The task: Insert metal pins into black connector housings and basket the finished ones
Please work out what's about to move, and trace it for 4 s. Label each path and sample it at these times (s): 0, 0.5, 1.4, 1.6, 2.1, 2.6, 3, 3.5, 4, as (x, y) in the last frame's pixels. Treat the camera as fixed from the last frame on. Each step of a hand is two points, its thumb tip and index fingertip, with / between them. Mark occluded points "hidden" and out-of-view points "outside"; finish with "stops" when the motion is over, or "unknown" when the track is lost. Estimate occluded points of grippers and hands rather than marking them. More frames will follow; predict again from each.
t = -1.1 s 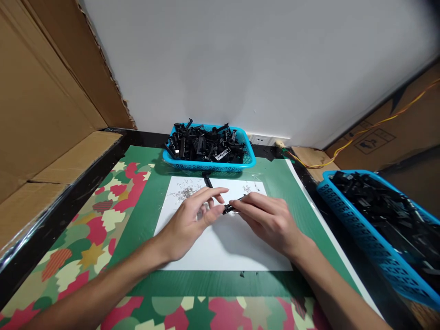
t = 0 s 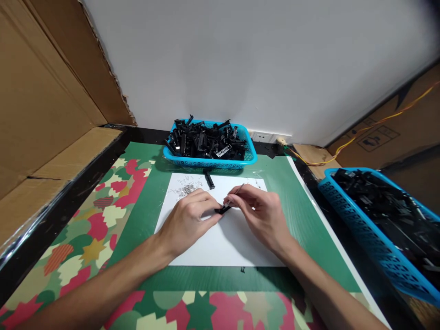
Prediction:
black connector housing: (223, 209) (222, 209) (197, 167) (192, 170) (196, 170) (198, 170) (198, 166) (207, 176) (206, 178)
thin metal pick tool: (239, 191) (234, 194) (227, 191) (213, 195) (216, 191) (215, 196) (216, 198) (222, 192) (222, 185)
left hand: (220, 213)/(223, 214) (218, 213)/(221, 216) (194, 169)/(188, 170) (190, 168)/(183, 169) (195, 172)/(189, 170) (197, 174)/(200, 170) (200, 182)/(208, 179) (214, 194)/(217, 193) (215, 191)/(215, 194)
right hand: (231, 195)/(229, 201) (228, 199)/(226, 210) (223, 191)/(220, 197) (212, 198)/(207, 197) (213, 195)/(211, 200) (209, 200)/(208, 203) (209, 202)/(211, 204) (215, 195)/(222, 193) (219, 187)/(219, 192)

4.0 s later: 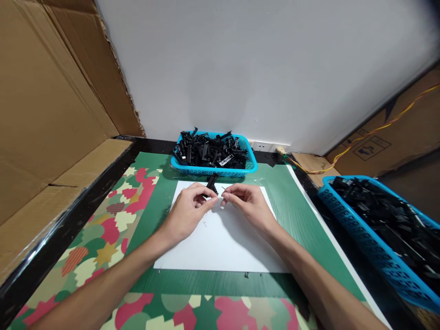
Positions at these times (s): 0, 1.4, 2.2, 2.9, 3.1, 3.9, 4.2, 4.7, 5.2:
black connector housing: (210, 185) (226, 202) (236, 220) (233, 219) (234, 219) (235, 217) (235, 218) (235, 217) (242, 214)
thin metal pick tool: (225, 192) hidden (245, 207) (243, 209) (245, 208) (245, 194) (245, 195) (246, 196) (256, 211)
left hand: (219, 198)/(219, 201) (226, 210)/(234, 211) (236, 234)/(231, 230) (232, 231)/(229, 227) (233, 231)/(229, 227) (234, 231)/(231, 228) (233, 232)/(230, 229) (234, 227)/(228, 224) (238, 215)/(231, 212)
right hand: (223, 194)/(223, 199) (239, 195)/(241, 197) (243, 211)/(245, 217) (239, 209)/(240, 217) (240, 211)/(241, 215) (242, 193)/(239, 203) (241, 195)/(238, 206) (242, 194)/(239, 205) (256, 211)/(251, 214)

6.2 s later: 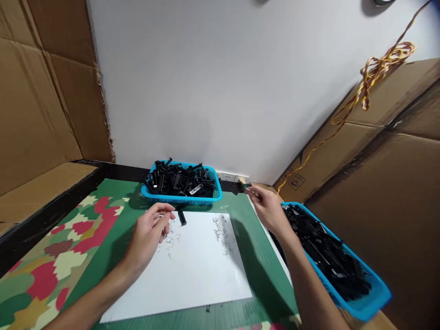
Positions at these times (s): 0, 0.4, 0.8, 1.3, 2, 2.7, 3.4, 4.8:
black connector housing: hidden hidden (203, 194) (184, 225) (168, 215) (185, 220) (190, 238) (189, 242)
thin metal pick tool: (250, 191) (216, 185) (215, 191) (202, 208) (183, 235) (202, 215) (202, 220) (198, 229)
left hand: (174, 213)/(173, 211) (168, 210)/(168, 210) (179, 214)/(182, 210) (185, 216)/(185, 208) (172, 204)/(165, 213) (183, 220)/(184, 216) (186, 247)/(196, 240) (190, 248)/(196, 245)
right hand: (248, 191)/(245, 194) (216, 185)/(215, 185) (211, 188)/(207, 187) (201, 215)/(196, 217) (184, 239)/(181, 242) (201, 216)/(202, 223) (203, 222)/(202, 228) (199, 230)/(198, 233)

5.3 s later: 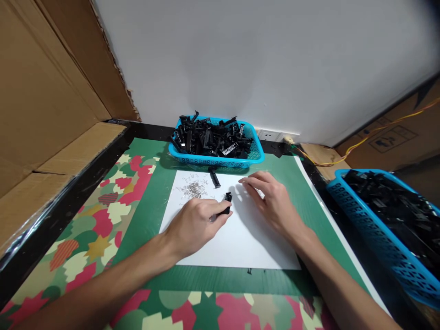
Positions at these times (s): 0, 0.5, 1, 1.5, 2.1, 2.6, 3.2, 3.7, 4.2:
black connector housing: (226, 204) (228, 204) (227, 204) (228, 204) (223, 190) (211, 167) (211, 172) (217, 174) (222, 178)
thin metal pick tool: (243, 184) (243, 180) (243, 181) (244, 183) (287, 163) (276, 179) (267, 193) (266, 193) (270, 195)
left hand: (228, 213)/(234, 208) (228, 213)/(235, 210) (228, 212)/(236, 210) (227, 214)/(237, 209) (226, 198)/(226, 189) (205, 169)/(208, 167) (211, 176)/(213, 178) (216, 182)/(218, 180) (222, 187)/(219, 182)
right hand: (247, 184)/(238, 186) (239, 176)/(236, 185) (237, 181)/(232, 189) (238, 180)/(231, 187) (290, 159)/(276, 165) (297, 188)/(293, 192) (263, 200)/(264, 203) (267, 197)/(262, 198) (264, 200)/(266, 200)

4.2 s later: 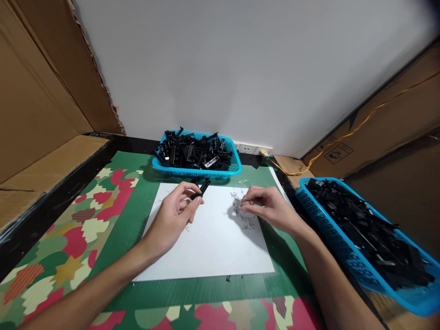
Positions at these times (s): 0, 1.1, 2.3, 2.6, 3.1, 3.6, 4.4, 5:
black connector housing: (201, 190) (214, 206) (219, 213) (220, 210) (214, 214) (213, 218) stops
thin metal pick tool: (245, 204) hidden (234, 220) (231, 220) (229, 210) (227, 201) (221, 206) (220, 208)
left hand: (202, 197)/(200, 193) (204, 215)/(203, 214) (218, 218)/(205, 218) (210, 220)/(213, 211) (206, 221)/(209, 218) (207, 223)/(206, 228) (207, 224)/(207, 232) (206, 225)/(207, 232)
right hand: (240, 208)/(242, 209) (219, 216)/(220, 217) (232, 210)/(220, 210) (232, 208)/(221, 212) (229, 210)/(216, 206) (221, 204)/(217, 212) (216, 210)/(211, 220) (214, 213)/(209, 223)

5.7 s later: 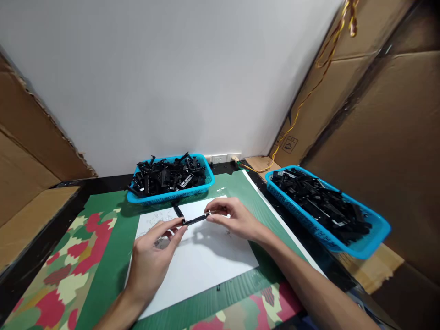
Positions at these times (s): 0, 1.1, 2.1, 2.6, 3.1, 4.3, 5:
left hand: (183, 230)/(183, 222) (172, 225)/(181, 218) (178, 221)/(182, 213) (176, 218)/(179, 209) (171, 214)/(176, 210) (180, 222)/(184, 223) (187, 229)/(189, 230)
right hand: (206, 217)/(204, 214) (259, 163)/(259, 164) (193, 214)/(193, 215) (192, 219)/(189, 213) (194, 215)/(189, 215) (185, 217)/(188, 221) (196, 218)/(196, 223)

